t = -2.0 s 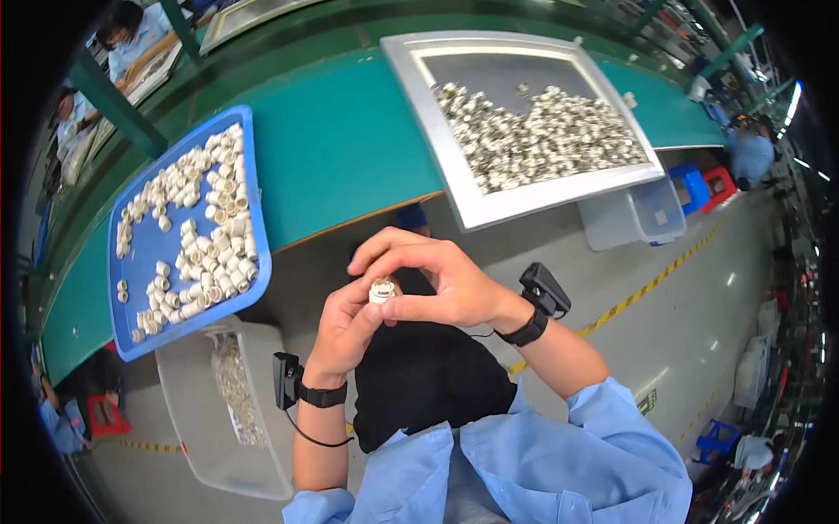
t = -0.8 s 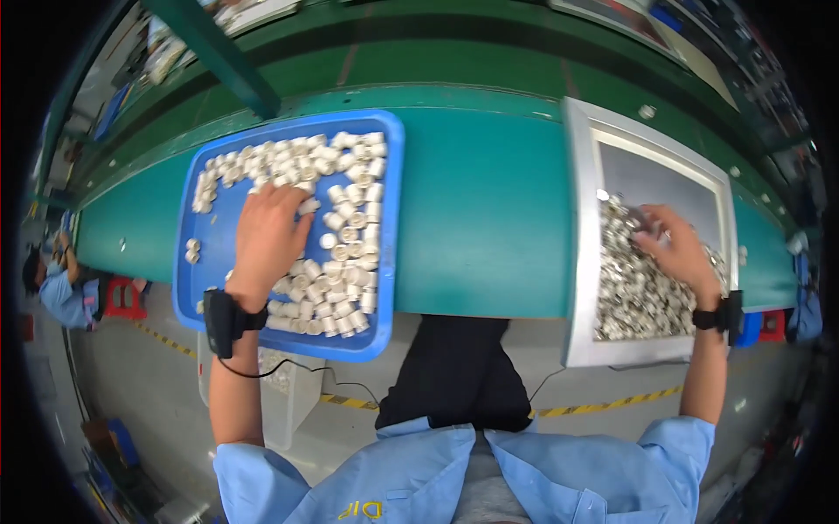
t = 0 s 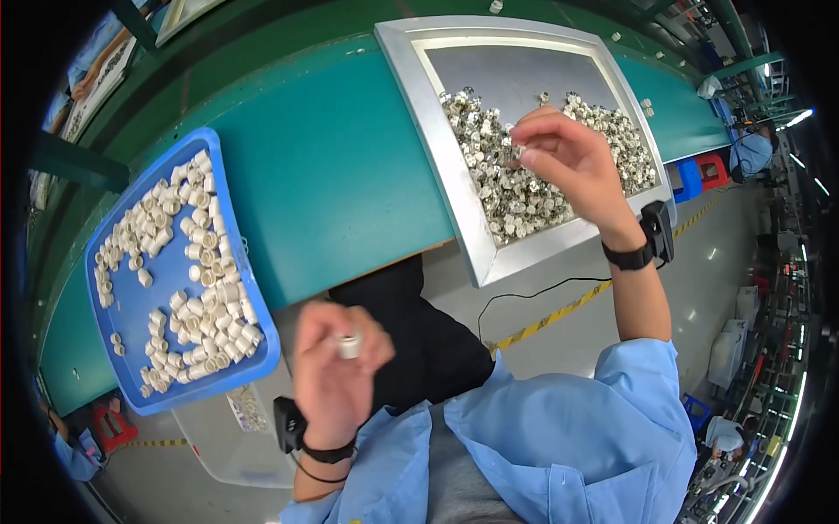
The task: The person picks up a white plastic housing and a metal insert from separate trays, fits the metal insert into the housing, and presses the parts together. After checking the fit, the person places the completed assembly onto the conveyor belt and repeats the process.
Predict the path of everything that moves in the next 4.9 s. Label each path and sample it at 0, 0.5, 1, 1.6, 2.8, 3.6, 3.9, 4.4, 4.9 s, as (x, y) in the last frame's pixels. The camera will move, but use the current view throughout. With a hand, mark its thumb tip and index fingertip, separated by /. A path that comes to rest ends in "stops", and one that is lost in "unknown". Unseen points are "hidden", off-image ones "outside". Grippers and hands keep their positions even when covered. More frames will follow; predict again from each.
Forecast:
white plastic housing: (349, 346) (414, 406) (433, 450) (442, 451) (431, 449) (427, 448) (426, 444) (432, 441) (439, 456)
metal insert with disc: (518, 152) (453, 392) (453, 439) (463, 438) (450, 437) (442, 426) (445, 422) (453, 439) (449, 450)
left hand: (320, 332)/(339, 325) (436, 408)/(446, 377) (443, 458)/(451, 425) (453, 449)/(459, 422) (442, 441)/(445, 423) (437, 435)/(432, 411) (437, 432)/(432, 404) (428, 456)/(425, 406) (434, 463)/(448, 414)
right hand: (523, 156)/(512, 135) (454, 404)/(462, 392) (463, 443)/(471, 438) (467, 444)/(473, 434) (463, 438)/(467, 434) (451, 423)/(443, 419) (454, 422)/(449, 418) (456, 435)/(450, 433) (463, 447)/(450, 446)

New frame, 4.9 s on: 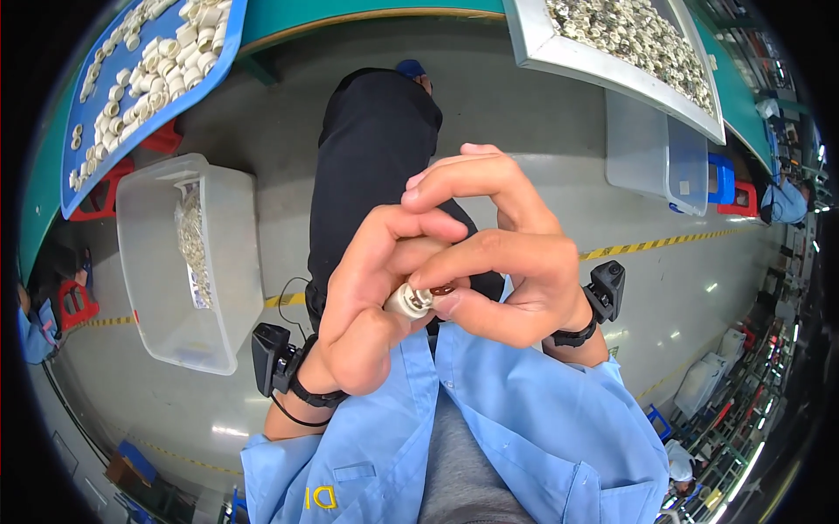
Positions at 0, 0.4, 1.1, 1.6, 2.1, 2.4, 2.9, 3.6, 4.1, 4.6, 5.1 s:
white plastic housing: (404, 303) (408, 318) (417, 281) (423, 292) (403, 204) (383, 149) (385, 87) (374, 55) (372, 60) (368, 62) (435, 146)
metal insert with disc: (426, 296) (436, 317) (461, 283) (461, 290) (425, 201) (407, 146) (387, 74) (373, 45) (370, 55) (371, 48) (442, 118)
left hand: (390, 317)/(441, 220) (413, 324)/(452, 218) (432, 322)/(435, 254) (433, 331)/(441, 262) (408, 209)/(409, 179) (394, 146)/(395, 130) (357, 75)/(410, 92) (346, 46)/(396, 57) (343, 47)/(391, 53) (343, 49)/(391, 62) (404, 153)/(470, 182)
right hand: (450, 301)/(431, 284) (449, 319)/(432, 298) (460, 297)/(462, 262) (475, 304)/(469, 276) (440, 219)/(431, 185) (403, 167)/(406, 123) (375, 100)/(384, 58) (365, 71)/(390, 44) (373, 82)/(386, 44) (361, 91)/(377, 63) (426, 190)/(402, 128)

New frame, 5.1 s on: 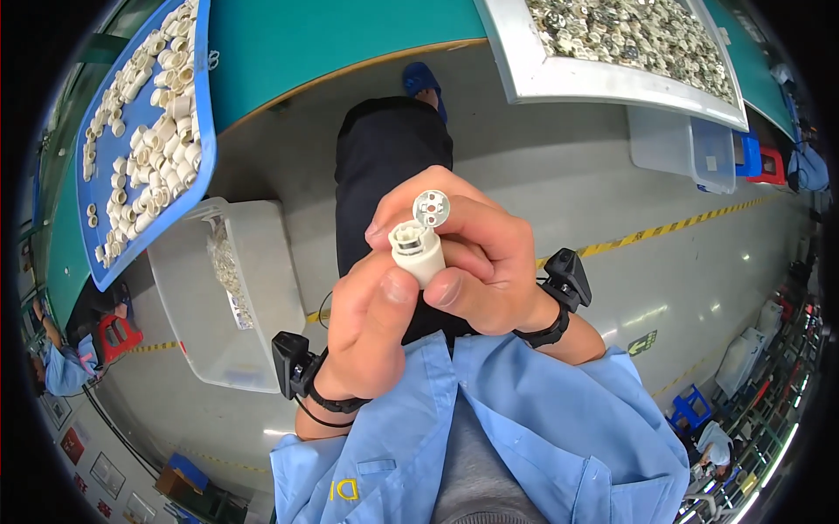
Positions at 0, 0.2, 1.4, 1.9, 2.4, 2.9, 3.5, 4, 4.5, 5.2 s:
white plastic housing: (418, 254) (422, 291) (354, 145) (341, 125) (338, 138) (346, 107) (349, 110) (364, 130) outside outside
metal insert with disc: (422, 220) (439, 276) (351, 126) (330, 115) (328, 129) (339, 96) (342, 98) (366, 109) hidden hidden
left hand: (385, 281)/(461, 271) (399, 309)/(475, 311) (326, 143)/(376, 157) (301, 126)/(362, 141) (311, 116)/(358, 137) (321, 103)/(364, 127) (317, 105)/(362, 122) (337, 126)/(376, 137) (173, 170)/(275, 160) (159, 119)/(157, 97)
right hand: (412, 310)/(385, 236) (419, 331)/(399, 268) (365, 162)/(346, 142) (353, 138)/(344, 100) (345, 139)/(342, 99) (354, 127)/(350, 101) (353, 126)/(352, 94) (367, 152)/(357, 132) unknown

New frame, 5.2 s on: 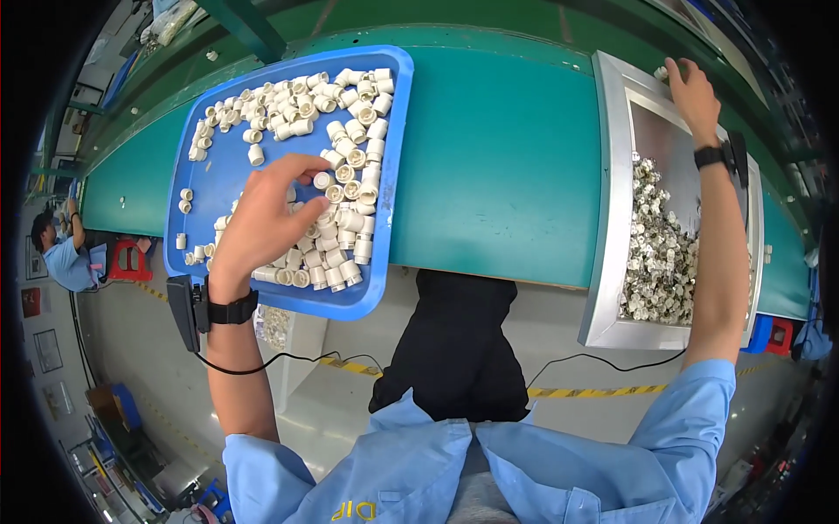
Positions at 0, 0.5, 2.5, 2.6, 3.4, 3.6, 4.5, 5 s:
white plastic housing: (323, 181) (290, 174) hidden hidden (431, 474) (433, 468) (453, 440) (451, 453)
metal insert with disc: hidden (664, 209) (471, 469) (473, 469) (469, 471) (472, 463) (477, 447) (467, 454)
left hand: (317, 193)/(320, 167) (287, 181)/(296, 165) (468, 455)/(473, 460) (469, 458)/(473, 463) (460, 469)/(460, 469) (462, 461)/(460, 460) (444, 448)/(455, 427) (448, 459)/(456, 439)
right hand: (671, 65)/(684, 63) (668, 224)/(676, 214) (474, 469)/(482, 461) (473, 471)/(481, 463) (468, 476)/(479, 472) (473, 466)/(475, 462) (480, 452)/(477, 443) (473, 457)/(470, 450)

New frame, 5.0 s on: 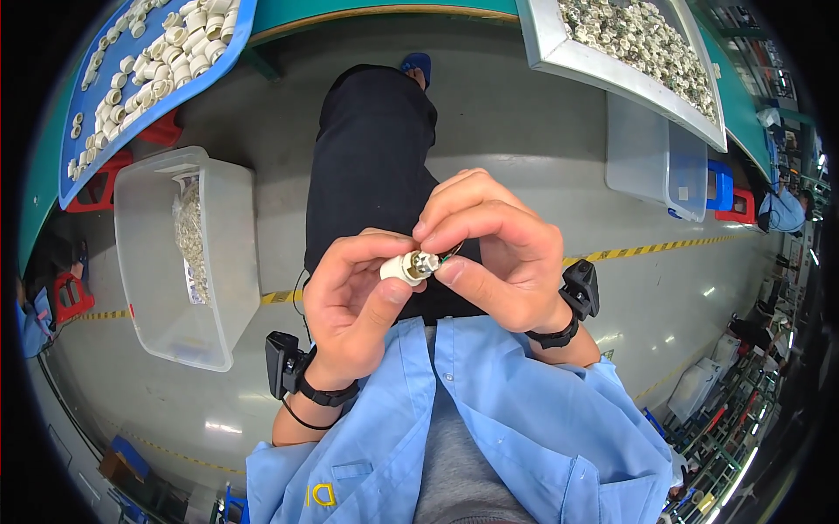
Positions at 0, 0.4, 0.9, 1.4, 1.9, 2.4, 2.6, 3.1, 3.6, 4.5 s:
white plastic housing: (400, 270) (403, 270) (417, 278) (412, 252) (410, 236) (414, 235) (417, 235) (416, 226) (411, 178) (384, 53)
metal insert with disc: (427, 262) (430, 270) (444, 278) (431, 249) (420, 222) (420, 222) (422, 220) (418, 209) (413, 159) (385, 40)
left hand: (397, 284)/(399, 241) (406, 288)/(408, 244) (419, 296)/(426, 252) (415, 269)/(413, 233) (418, 242)/(404, 218) (415, 239)/(410, 216) (417, 239)/(431, 228) (423, 234)/(436, 227) (403, 175)/(442, 179) (379, 31)/(407, 55)
right hand: (440, 269)/(429, 248) (445, 274)/(436, 256) (451, 283)/(447, 261) (446, 257)/(434, 240) (416, 238)/(411, 195) (405, 241)/(412, 207) (405, 240)/(413, 202) (415, 228)/(415, 201) (409, 185)/(421, 142) (389, 72)/(408, 42)

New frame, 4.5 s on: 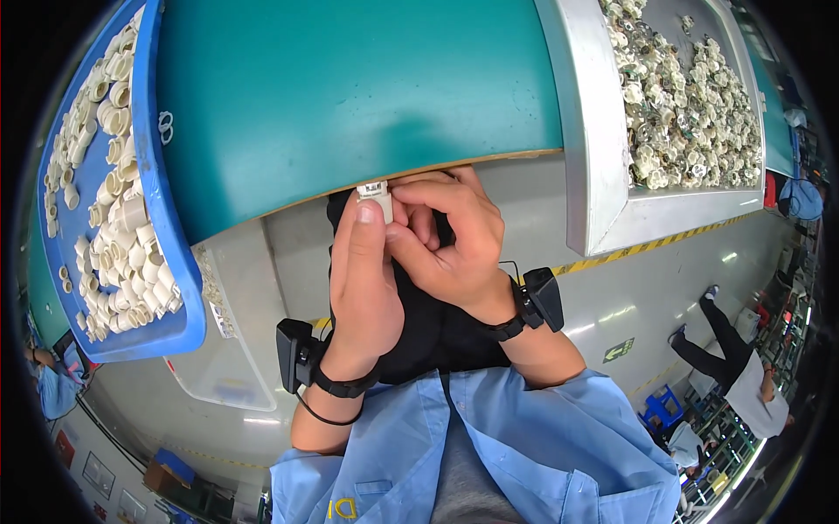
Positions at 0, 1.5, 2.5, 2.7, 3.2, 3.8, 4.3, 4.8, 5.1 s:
white plastic housing: (375, 206) (475, 347) hidden hidden hidden hidden hidden hidden hidden
metal insert with disc: (372, 189) (512, 351) hidden hidden hidden hidden hidden hidden hidden
white plastic housing: hidden hidden hidden hidden (125, 107) (205, 291) (475, 485) (447, 504) (435, 513)
metal insert with disc: hidden hidden hidden hidden (649, 56) (695, 50) (505, 456) (499, 517) (461, 519)
left hand: (361, 198)/(407, 217) (386, 320)/(437, 325) (273, 421)/(285, 399) (109, 363)/(110, 361) (113, 132)/(122, 99) (208, 298)/(202, 272) (484, 501)/(502, 463) outside/(466, 488) outside/(451, 488)
right hand: (387, 220)/(404, 189) (483, 367)/(480, 330) unknown

